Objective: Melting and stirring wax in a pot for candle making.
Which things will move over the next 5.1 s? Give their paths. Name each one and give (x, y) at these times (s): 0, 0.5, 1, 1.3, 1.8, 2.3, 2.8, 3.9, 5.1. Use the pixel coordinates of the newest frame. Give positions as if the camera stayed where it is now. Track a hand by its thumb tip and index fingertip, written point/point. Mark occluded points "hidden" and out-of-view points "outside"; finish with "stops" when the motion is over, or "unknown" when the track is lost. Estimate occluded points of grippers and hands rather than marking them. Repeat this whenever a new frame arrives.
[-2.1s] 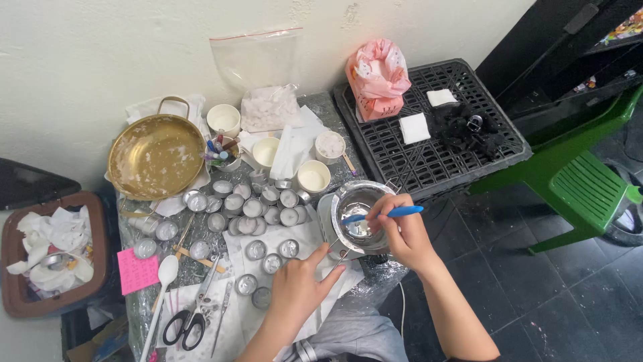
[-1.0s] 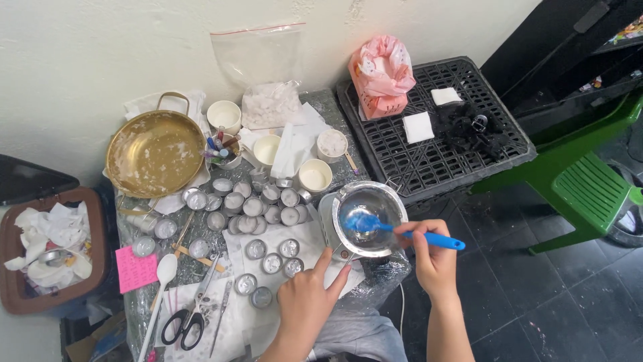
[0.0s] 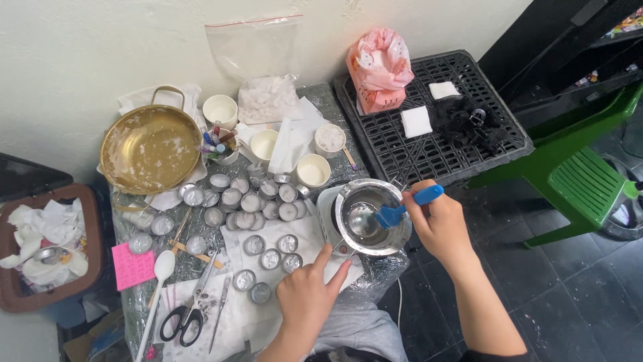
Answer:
blue silicone spatula: (408, 205) (420, 224) (429, 211) (420, 213) (416, 222) (419, 218) (420, 216) (405, 206) (409, 226)
left hand: (345, 263)/(325, 246) (345, 264)/(326, 248) (359, 279)/(354, 284) (364, 265)/(362, 288) (359, 265)/(358, 288) (361, 264)/(354, 286) stops
right hand: (405, 195)/(410, 196) (423, 209)/(426, 212) (431, 209)/(430, 205) (417, 217)/(417, 213) (413, 220)/(408, 218) (421, 216)/(420, 214) (428, 216)/(425, 216) (397, 199)/(405, 208) (395, 227)/(410, 223)

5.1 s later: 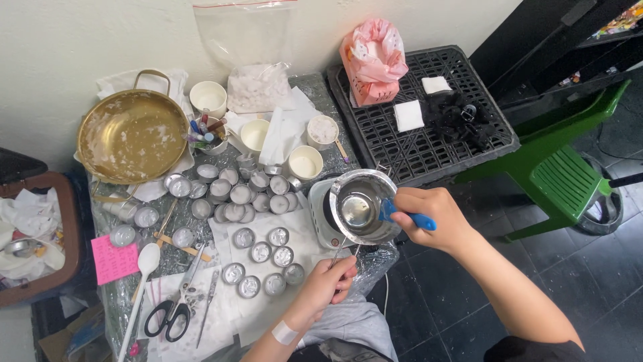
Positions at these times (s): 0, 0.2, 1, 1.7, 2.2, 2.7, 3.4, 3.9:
blue silicone spatula: (406, 215) (403, 221) (406, 240) (399, 245) (406, 245) (407, 242) (394, 233) (391, 237)
left hand: (352, 257)/(347, 278) (351, 257)/(348, 278) (351, 259)/(350, 278) (339, 267)/(329, 237) (338, 266)/(324, 241) stops
right hand: (391, 216)/(407, 212) (387, 220)/(405, 216) (406, 227)/(408, 236) (401, 234)/(402, 241) (410, 228)/(407, 242) (412, 227)/(407, 236) (399, 224)/(398, 230) (396, 228)/(394, 235)

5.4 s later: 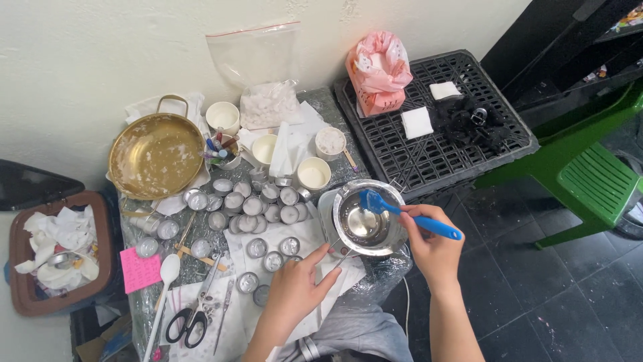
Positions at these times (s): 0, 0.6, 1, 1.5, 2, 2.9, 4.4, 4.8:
blue silicone spatula: (409, 216) (394, 203) (386, 211) (429, 200) (406, 199) (407, 217) (382, 183) (391, 193)
left hand: (337, 272)/(328, 247) (334, 268)/(327, 241) (335, 267)/(326, 242) (350, 285)/(344, 279) (350, 259)/(356, 278) (389, 264)/(393, 286) (377, 264)/(375, 289) (377, 262)/(374, 288)
right hand: (405, 215)/(409, 210) (390, 204)/(390, 201) (381, 217)/(381, 215) (434, 201)/(431, 197) (404, 202)/(403, 200) (404, 206)/(407, 210) (371, 175)/(377, 175) (372, 186)/(390, 188)

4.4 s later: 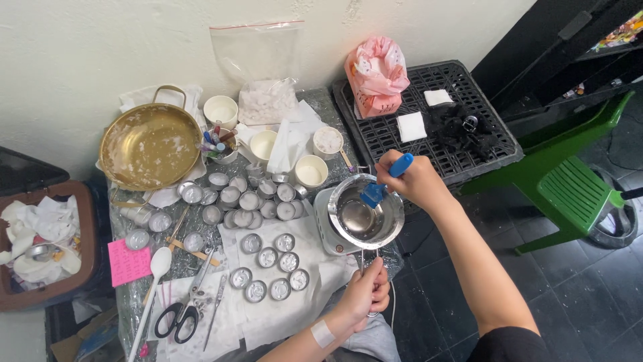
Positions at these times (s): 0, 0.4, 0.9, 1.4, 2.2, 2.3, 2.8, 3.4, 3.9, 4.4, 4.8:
blue silicone spatula: (387, 179) (396, 189) (408, 232) (404, 211) (398, 191) (398, 189) (384, 185) (416, 219) (408, 230) (411, 226) (417, 225)
left hand: (378, 259)/(374, 284) (377, 257)/(373, 283) (384, 255)/(384, 280) (383, 257)/(385, 281) (374, 256)/(368, 282) (374, 255)/(369, 283) (374, 257)/(362, 283) (374, 257)/(366, 282) (367, 258)/(368, 281) (362, 259)/(367, 273) (357, 269)/(350, 258)
right hand: (377, 170)/(382, 171) (377, 182)/(395, 184) (398, 222)/(406, 231) (396, 200)/(403, 206) (386, 188)/(392, 191) (385, 187)/(394, 190) (369, 190)/(380, 184) (415, 220)/(425, 214) (403, 224)/(414, 233) (408, 221)/(407, 222) (420, 221)/(428, 218)

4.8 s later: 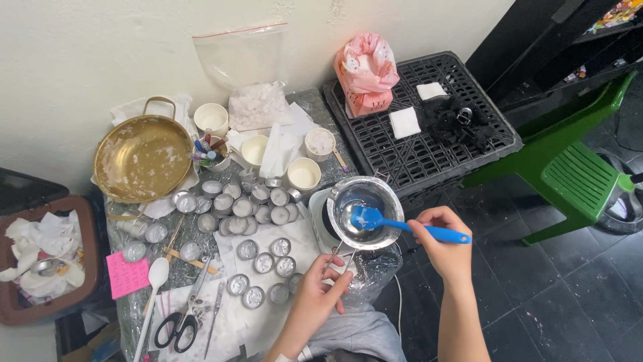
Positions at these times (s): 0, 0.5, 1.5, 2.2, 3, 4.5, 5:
blue silicone spatula: (409, 227) (424, 231) (441, 231) (443, 216) (398, 205) (396, 235) (394, 231)
left hand: (349, 276)/(343, 265) (347, 275)/(336, 275) (345, 271)/(326, 282) (347, 269)/(352, 276) (371, 268)/(370, 290) stops
right hand: (412, 223)/(420, 220) (446, 234)/(445, 233) (465, 234)/(468, 231) (448, 218)/(467, 210) (396, 217)/(394, 202) (400, 218)/(401, 230) (395, 226)/(399, 229)

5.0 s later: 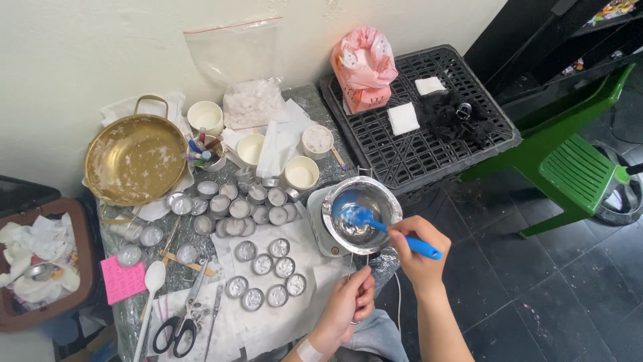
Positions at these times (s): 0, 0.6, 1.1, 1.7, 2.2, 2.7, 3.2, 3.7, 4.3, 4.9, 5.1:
blue silicone spatula: (392, 232) (396, 235) (391, 233) (400, 235) (400, 230) (405, 235) (388, 245) (419, 242) (402, 245) (390, 213) (405, 205)
left hand: (364, 268)/(364, 290) (357, 270)/(360, 289) (352, 268)/(359, 287) (350, 276)/(355, 271) (356, 278)/(368, 271) (403, 268)/(416, 281) (404, 260)/(414, 279) (410, 271)/(418, 272) (406, 273)/(416, 276) (387, 267)/(395, 284) (385, 266)/(391, 285)
right hand: (393, 227)/(397, 230) (399, 229)/(401, 232) (395, 226)/(397, 230) (404, 221)/(406, 228) (401, 225)/(404, 226) (405, 226)/(412, 226) (385, 255)/(388, 248) (424, 255)/(427, 250) (405, 270)/(404, 261) (399, 216)/(397, 206) (410, 210)/(408, 201)

